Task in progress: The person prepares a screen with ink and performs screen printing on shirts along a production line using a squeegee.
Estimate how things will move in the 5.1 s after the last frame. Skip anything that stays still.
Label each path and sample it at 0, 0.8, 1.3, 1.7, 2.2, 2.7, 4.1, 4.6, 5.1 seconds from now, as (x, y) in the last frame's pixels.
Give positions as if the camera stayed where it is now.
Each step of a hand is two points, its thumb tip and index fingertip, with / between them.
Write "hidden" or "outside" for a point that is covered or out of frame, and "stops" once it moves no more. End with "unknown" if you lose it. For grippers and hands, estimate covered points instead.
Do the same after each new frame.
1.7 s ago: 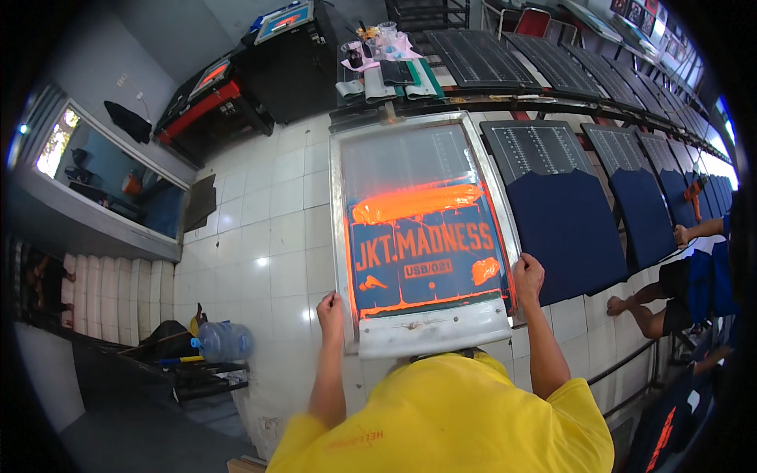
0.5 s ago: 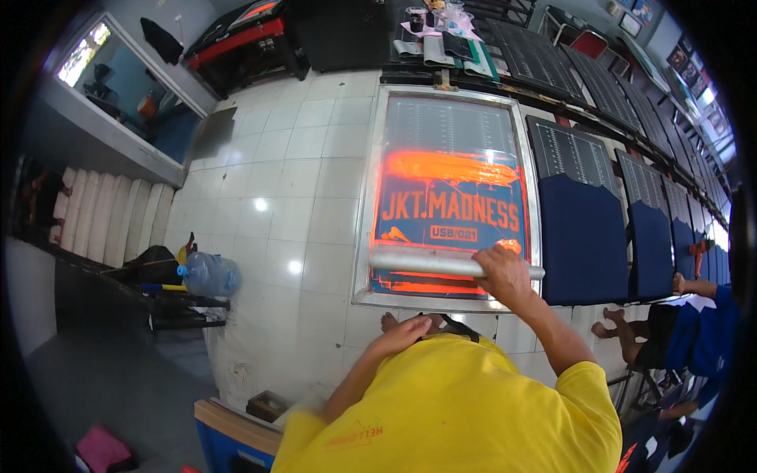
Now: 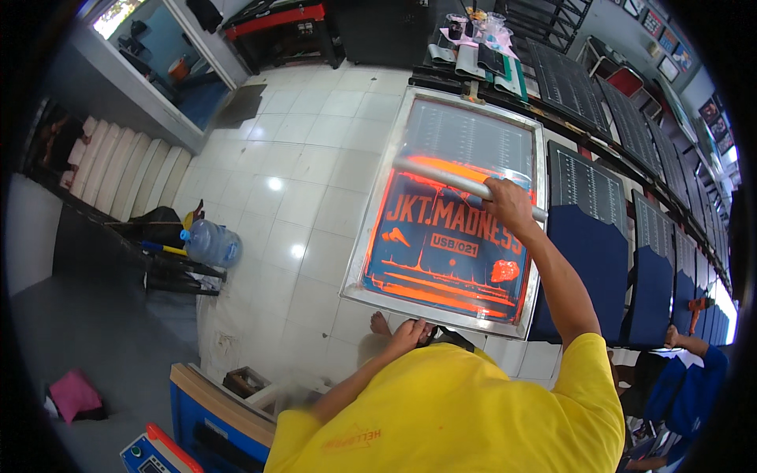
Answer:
metal-handled squeegee: (471, 188) (468, 186) (452, 265) (472, 208) (469, 212) (442, 294) (436, 307) stops
left hand: (424, 319)/(423, 332) (426, 322)/(423, 334) (426, 321)/(424, 331) (420, 325)/(420, 335) (418, 323)/(412, 338) (417, 320)/(413, 335) (396, 336)/(398, 334) (345, 258)/(345, 253) (342, 258)/(345, 256)
right hand: (486, 202)/(489, 192) (481, 200)/(484, 188) (470, 273)/(474, 264) (493, 218)/(494, 211) (492, 220)/(491, 213) (469, 306)/(468, 294) (502, 303)/(514, 290) (534, 289)/(534, 282) (533, 289)/(534, 283)

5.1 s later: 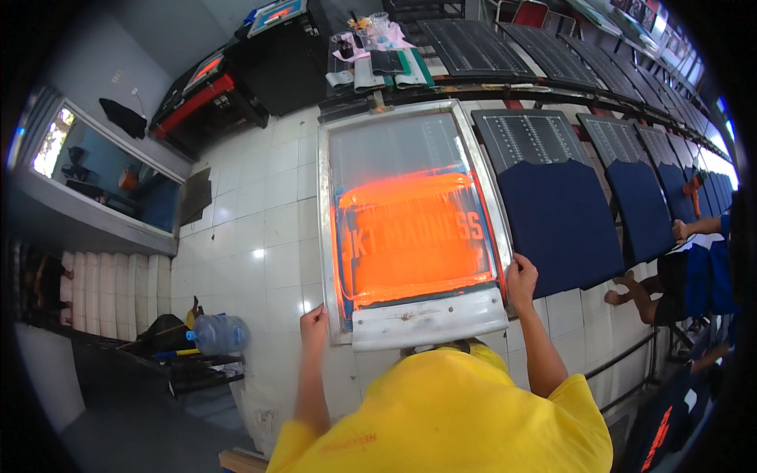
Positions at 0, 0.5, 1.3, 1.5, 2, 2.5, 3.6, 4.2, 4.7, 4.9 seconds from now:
metal-handled squeegee: (429, 322) (430, 319) (430, 309) (429, 311) (429, 305) (428, 306) (417, 260) (417, 289) (408, 215) (404, 207)
left hand: (325, 308)/(328, 305) (341, 334)/(334, 319) (359, 325)/(364, 314) (363, 325)/(370, 312) (362, 319)/(369, 308) (363, 314)/(369, 304) (347, 276)/(352, 266) (347, 295)/(353, 284) (340, 221)/(347, 212) (335, 221)/(342, 211)
right hand: (515, 261)/(514, 255) (497, 315)/(496, 290) (499, 308)/(495, 300) (498, 307)/(494, 300) (499, 302)/(494, 295) (498, 294)/(492, 287) (486, 246)/(480, 241) (484, 278)/(476, 270) (469, 209)/(464, 202) (467, 205)/(464, 198)

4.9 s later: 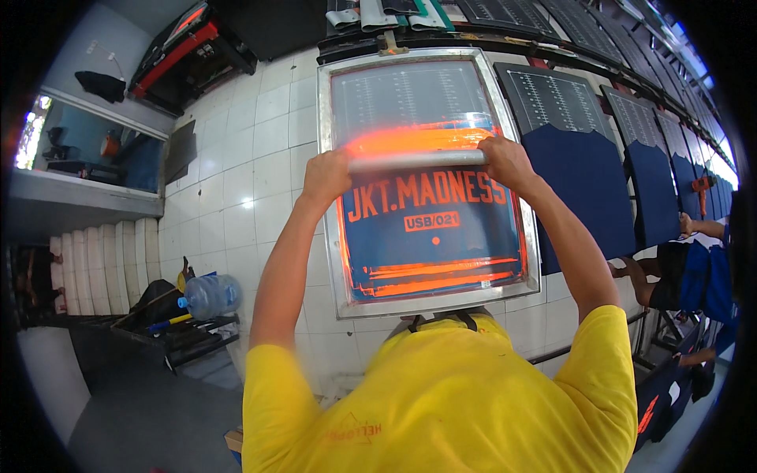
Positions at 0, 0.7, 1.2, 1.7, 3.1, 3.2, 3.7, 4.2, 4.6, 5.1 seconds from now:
metal-handled squeegee: (416, 161) (441, 282) (441, 285) (430, 198) (438, 285) (435, 285) stops
left hand: (339, 175)/(347, 164) (368, 292)/(376, 283) (368, 293)/(376, 283) (357, 209)/(365, 195) (370, 305)/(376, 288) (371, 310)/(378, 290) (328, 280)/(322, 271) (323, 276)/(322, 272) (319, 272)/(322, 275) (318, 268)/(325, 274)
right hand: (490, 165)/(487, 157) (516, 276)/(510, 266) (515, 281)/(510, 270) (503, 197)/(499, 187) (500, 295)/(502, 273) (494, 306)/(500, 277) (532, 250)/(536, 237) (531, 239)/(529, 233) (530, 233)/(527, 228) (531, 227)/(528, 223)

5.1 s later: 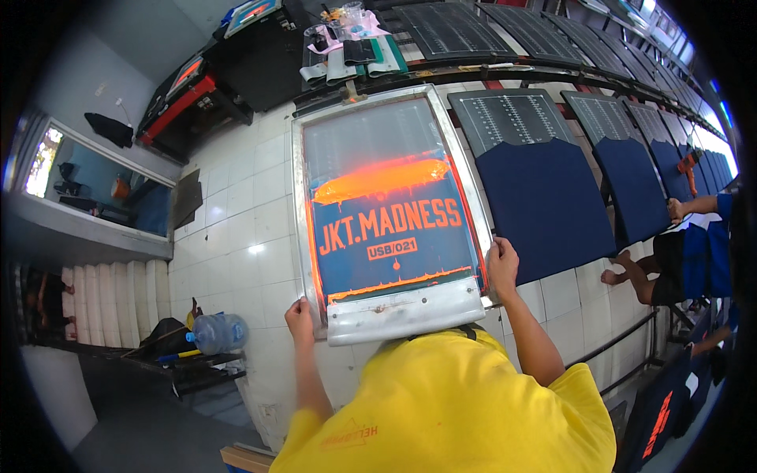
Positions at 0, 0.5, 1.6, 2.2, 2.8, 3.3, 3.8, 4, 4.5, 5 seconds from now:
metal-handled squeegee: (406, 313) (407, 313) (425, 318) (421, 318) (420, 316) (418, 316) (418, 318) (418, 320) (412, 317) (409, 307)
left hand: (302, 298)/(309, 304) (303, 298)/(309, 303) (318, 303)/(322, 301) (314, 300)/(316, 296) (315, 299)/(318, 296) (315, 297)/(317, 296) (313, 298)/(315, 298) (315, 297)/(316, 299) (305, 295)/(309, 294) (388, 347)/(400, 354)
right hand: (494, 244)/(493, 240) (498, 242)/(496, 238) (528, 237)/(526, 231) (525, 244)/(521, 239) (523, 243)/(520, 238) (522, 245)/(519, 239) (522, 242)/(519, 239) (520, 242)/(518, 240) (513, 237)/(517, 227) (451, 326)/(426, 302)

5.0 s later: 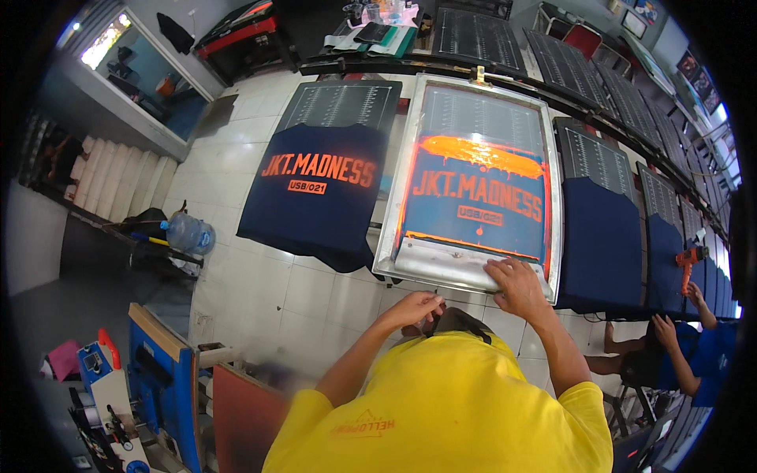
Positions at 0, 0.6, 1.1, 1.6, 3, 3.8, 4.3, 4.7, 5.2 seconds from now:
metal-handled squeegee: (468, 267) (488, 209) (488, 158) (480, 184) (485, 224) (470, 277) stops
left hand: (440, 297)/(442, 308) (456, 292)/(456, 309) (455, 296)/(453, 310) (454, 297)/(452, 310) (447, 296)/(445, 309) (451, 299)/(454, 308) (441, 307)/(439, 308) (373, 238)/(371, 230) (371, 239)/(368, 233)
right hand: (500, 294)/(491, 266) (505, 223)/(508, 209) (503, 167)/(504, 158) (495, 192)/(497, 182) (508, 231)/(509, 224) (479, 302)/(493, 275) (533, 267)/(543, 254) (555, 264)/(555, 256) (555, 263)/(554, 258)

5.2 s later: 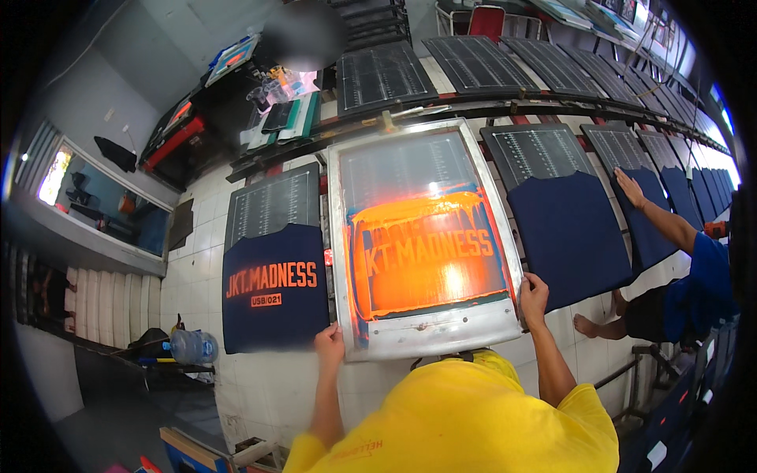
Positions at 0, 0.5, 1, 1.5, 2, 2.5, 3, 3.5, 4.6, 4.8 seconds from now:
metal-handled squeegee: (444, 330) (440, 328) (441, 304) (445, 318) (445, 331) (433, 257) (425, 235) (436, 329) (418, 243) (433, 313)
left hand: (339, 327)/(335, 321) (355, 342)/(346, 327) (369, 326)/(373, 315) (375, 338)/(380, 322) (376, 342)/(382, 327) (367, 275)/(372, 258) (356, 253)/(361, 244) (362, 341)/(369, 330) (346, 259)/(352, 247) (359, 327)/(365, 315)
right hand: (525, 279)/(523, 273) (513, 314)/(513, 294) (509, 305)/(505, 292) (512, 320)/(511, 309) (514, 324)/(511, 313) (498, 248)/(492, 233) (492, 229)/(489, 220) (505, 317)/(498, 308) (486, 239)/(482, 230) (504, 306)/(498, 296)

